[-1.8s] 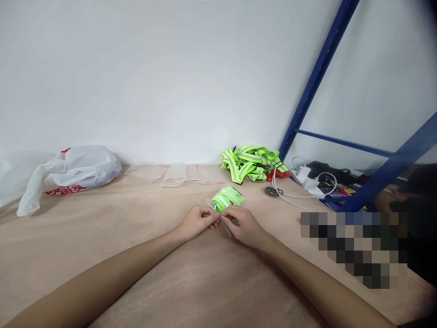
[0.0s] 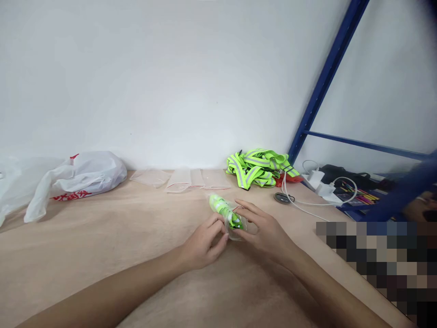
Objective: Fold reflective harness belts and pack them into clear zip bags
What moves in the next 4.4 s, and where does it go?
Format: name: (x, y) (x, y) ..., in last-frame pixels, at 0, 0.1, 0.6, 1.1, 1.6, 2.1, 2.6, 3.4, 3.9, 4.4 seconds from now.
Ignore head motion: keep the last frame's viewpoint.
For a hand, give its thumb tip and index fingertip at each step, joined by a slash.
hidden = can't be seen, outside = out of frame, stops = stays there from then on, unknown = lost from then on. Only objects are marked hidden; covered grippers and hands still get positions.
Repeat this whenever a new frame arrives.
neon green reflective harness belt: (226, 211) (226, 212) (221, 211) (228, 213) (234, 212) (251, 203) (234, 213) (216, 208) (208, 231) (211, 241)
clear zip bag: (227, 215) (226, 215) (221, 214) (227, 216) (230, 212) (175, 159) (178, 171) stops
left hand: (226, 234)/(226, 240) (227, 236)/(227, 242) (229, 245)/(230, 250) (206, 202)/(203, 205) (205, 197)/(199, 205) (152, 157)/(149, 165) (177, 177)/(180, 169) (198, 209)/(194, 200) (168, 174)/(176, 164) (194, 213)/(199, 209)
right hand: (235, 228)/(229, 211) (235, 229)/(228, 213) (232, 226)/(227, 211) (238, 213)/(236, 216) (248, 208)/(244, 207) (257, 198)/(257, 196) (241, 219)/(238, 206) (264, 192)/(269, 195) (281, 190)/(282, 187) (252, 200)/(254, 191)

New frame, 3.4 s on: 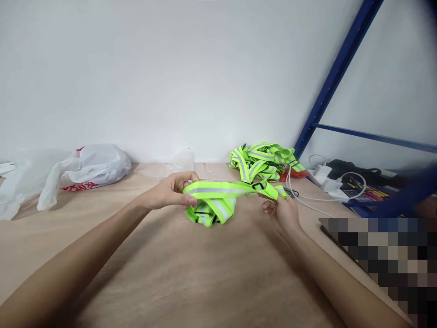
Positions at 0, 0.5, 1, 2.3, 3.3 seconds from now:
neon green reflective harness belt: (218, 200) (210, 222) (213, 232) (226, 232) (232, 209)
left hand: (200, 201)/(196, 193) (169, 166)/(177, 156) (196, 205)/(202, 202) (216, 239)/(226, 234) (202, 193)/(206, 189)
right hand: (268, 185)/(272, 189) (285, 184)/(286, 180) (255, 194)/(257, 185) unknown

